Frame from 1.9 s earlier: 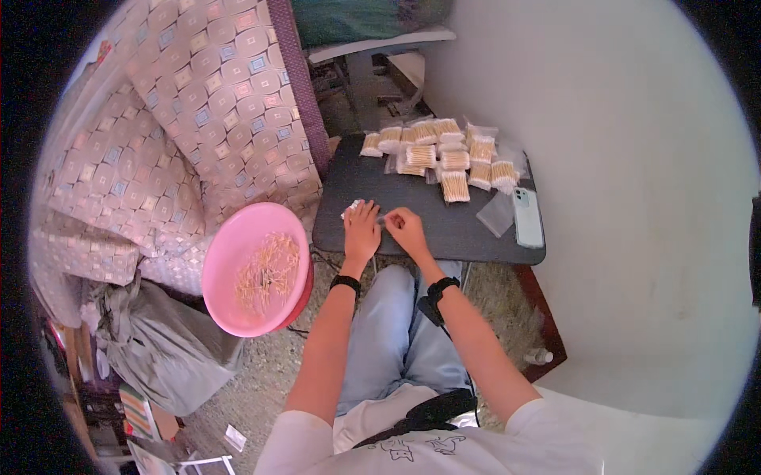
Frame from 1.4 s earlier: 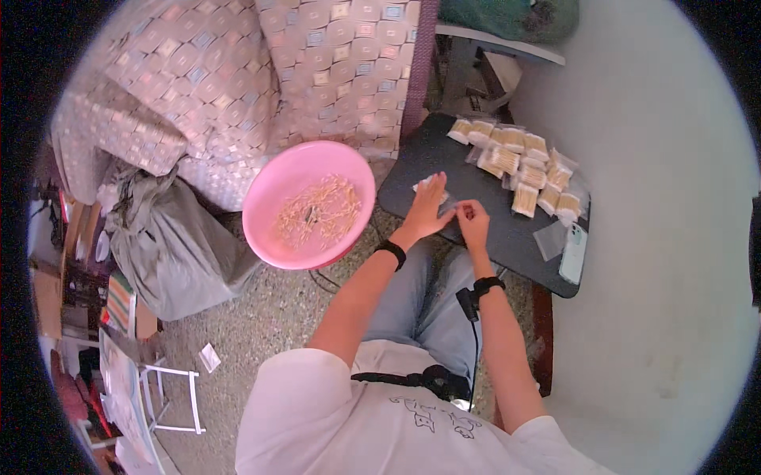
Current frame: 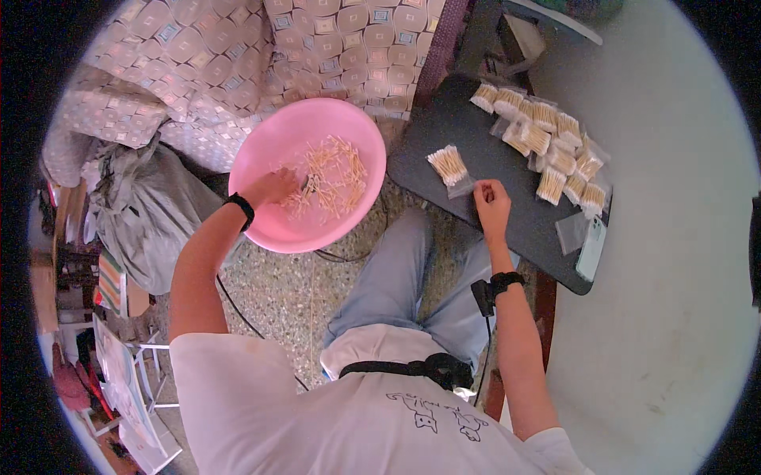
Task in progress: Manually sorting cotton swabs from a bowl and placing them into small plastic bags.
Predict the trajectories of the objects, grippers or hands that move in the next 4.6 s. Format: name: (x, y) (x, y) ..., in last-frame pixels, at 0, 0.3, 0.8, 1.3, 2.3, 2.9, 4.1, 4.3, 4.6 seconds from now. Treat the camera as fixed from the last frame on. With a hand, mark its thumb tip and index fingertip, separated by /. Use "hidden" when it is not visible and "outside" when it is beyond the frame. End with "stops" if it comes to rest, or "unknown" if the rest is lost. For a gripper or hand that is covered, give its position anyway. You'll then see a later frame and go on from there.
handful of loose cotton swabs: hidden hidden hidden hidden (317, 148) (290, 161) (487, 134) (485, 136) (491, 144)
left hand: (286, 195)/(300, 181) (289, 192)/(299, 179) (302, 189)/(304, 150) (334, 183)/(301, 151) (314, 163)/(310, 139) (292, 167)/(288, 156) (494, 132)/(495, 120) (484, 143)/(493, 127) (480, 158)/(492, 132)
right hand: (478, 187)/(481, 187) (478, 186)/(481, 186) (477, 187)/(480, 187) (478, 188)/(481, 187) (482, 186)/(485, 185) (513, 206)/(515, 204) stops

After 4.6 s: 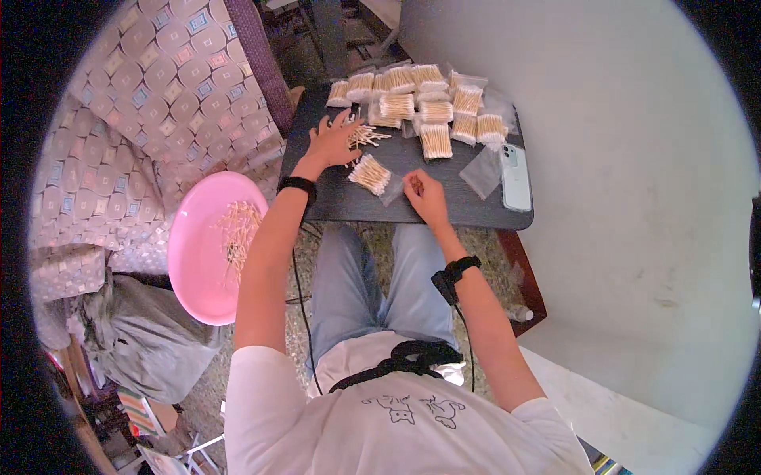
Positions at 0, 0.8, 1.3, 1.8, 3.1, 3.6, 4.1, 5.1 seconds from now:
clear plastic bag of cotton swabs: (373, 177) (327, 184) (332, 180) (327, 185) stops
handful of loose cotton swabs: (360, 135) (342, 139) (350, 139) (376, 152) (378, 143) stops
left hand: (358, 153)/(358, 123) (352, 197)/(341, 176) (357, 193)/(345, 171) (378, 193)/(362, 162) (399, 185)/(396, 159) (396, 187)/(398, 164) (402, 188)/(403, 167) (400, 187)/(404, 175)
right hand: (405, 183)/(410, 181) (355, 155)/(366, 124) (356, 138)/(354, 117) (395, 157)/(389, 130) (406, 175)/(405, 149) (410, 183)/(407, 166) (423, 179)/(421, 163) (430, 178)/(425, 169)

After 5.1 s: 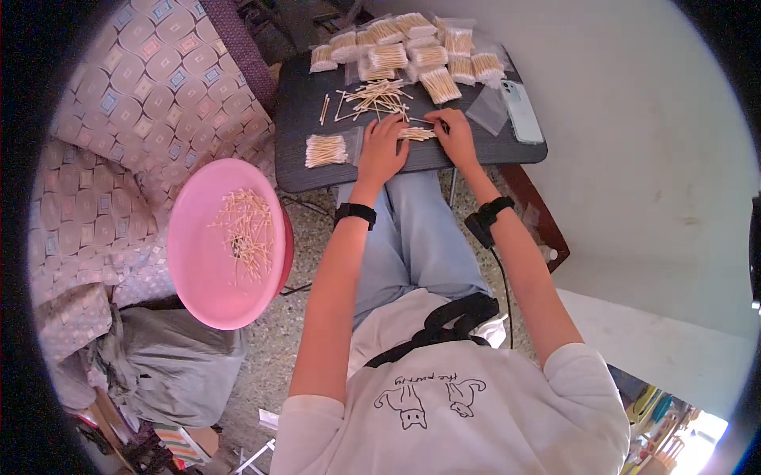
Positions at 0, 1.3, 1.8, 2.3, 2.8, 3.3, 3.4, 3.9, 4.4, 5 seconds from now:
right hand: (435, 124)/(429, 115) (435, 120)/(434, 115) (422, 130)/(417, 124) (429, 127)/(423, 120) (423, 138)/(416, 128) (417, 140)/(406, 127) (417, 137)/(409, 122) (434, 150)/(430, 125) (429, 140)/(426, 113) (421, 143)/(414, 130)

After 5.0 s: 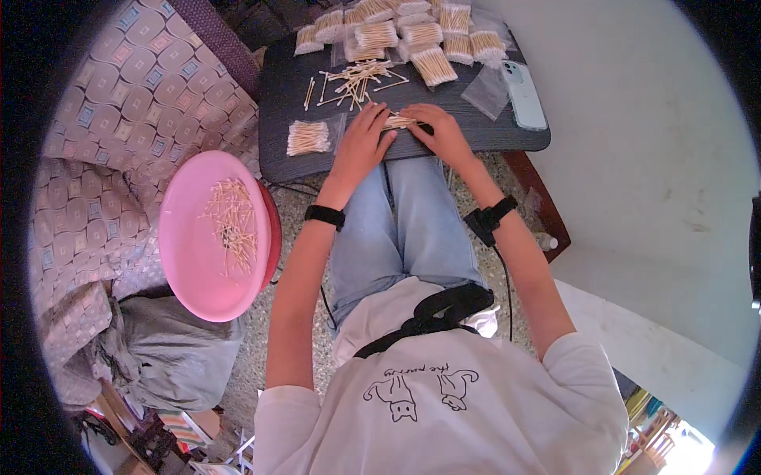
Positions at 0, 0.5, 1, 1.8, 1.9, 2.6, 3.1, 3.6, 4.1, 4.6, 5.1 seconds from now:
small bundle of cotton swabs: (400, 121) (431, 121) (403, 125) (408, 122) (411, 122) (412, 121) (407, 125) (404, 121) (409, 117) (390, 109) (398, 118)
left hand: (396, 133)/(387, 109) (400, 110)/(379, 88) (383, 124)/(385, 109) (399, 129)/(403, 106) (399, 128)/(403, 107) (407, 124)/(405, 102) (401, 136)/(400, 109) (396, 126)/(395, 118) (395, 125)/(394, 119) (405, 116)/(401, 114) (408, 112)/(402, 102)
right hand: (412, 126)/(405, 113) (451, 126)/(446, 115) (421, 130)/(414, 118) (412, 128)/(405, 111) (412, 129)/(405, 112) (421, 109)/(414, 96) (410, 129)/(406, 102) (412, 127)/(408, 116) (413, 121)/(409, 111) (388, 110)/(385, 99) (347, 89)/(344, 75)

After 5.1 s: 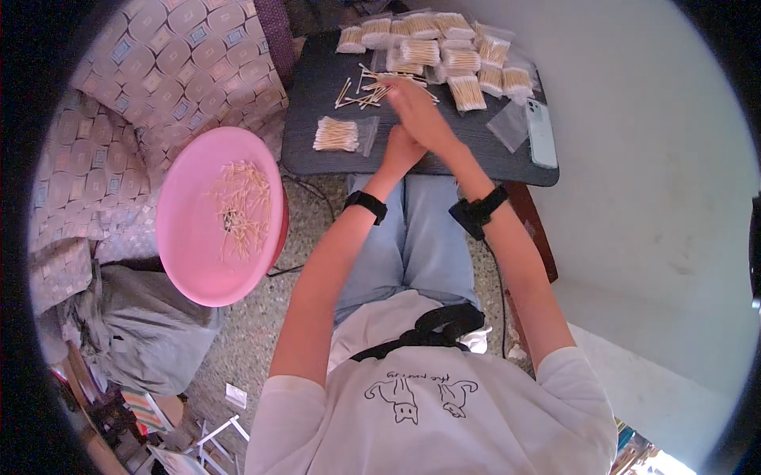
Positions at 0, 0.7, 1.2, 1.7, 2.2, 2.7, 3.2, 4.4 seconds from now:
small bundle of cotton swabs: (427, 134) (437, 150) (416, 168) (416, 153) (377, 139) (364, 143) (360, 138) hidden
left hand: (435, 131)/(432, 120) (449, 167)/(430, 106) (407, 148)/(413, 171) (392, 141)/(381, 132) (358, 140)/(353, 131) (352, 143)/(347, 143) (355, 144)/(350, 142) (359, 141)/(358, 122)
right hand: (390, 96)/(388, 82) (428, 148)/(437, 143) (427, 155)/(433, 160) (416, 159)/(422, 170) (379, 139)/(382, 160) (367, 146)/(375, 163) (361, 139)/(369, 137) (372, 141)/(374, 140)

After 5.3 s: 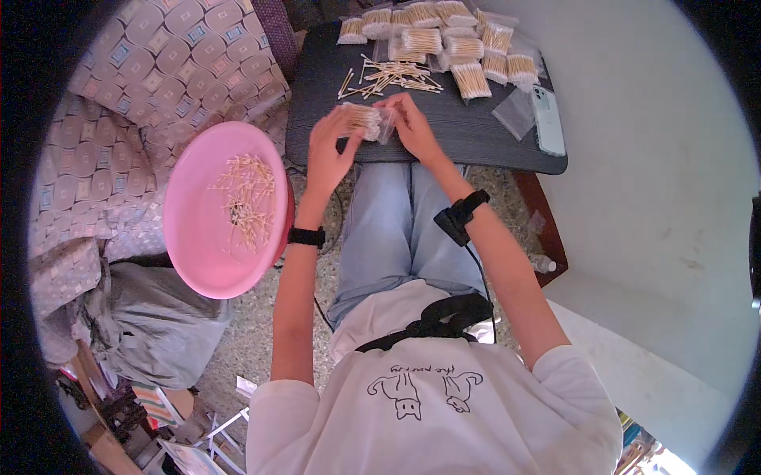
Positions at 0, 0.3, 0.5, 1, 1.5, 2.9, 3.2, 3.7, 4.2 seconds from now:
clear plastic bag of cotton swabs: (364, 122) (372, 125) (384, 121) (390, 122) (393, 130) (398, 148) (400, 152) (395, 145) (389, 128)
left hand: (364, 135)/(353, 110) (377, 135)/(367, 109) (383, 123)/(384, 112) (383, 115)/(386, 107) (385, 115)/(392, 112) (397, 148)/(397, 134) (397, 141)/(397, 128) (398, 146)/(394, 126) (386, 122)/(388, 108)
right hand: (385, 112)/(384, 107) (388, 98)/(383, 87) (393, 115)/(388, 102) (396, 111)/(386, 104) (396, 113)/(384, 108) (405, 115)/(396, 126) (400, 118)/(392, 122) (399, 132)/(393, 120) (391, 125)/(386, 114)

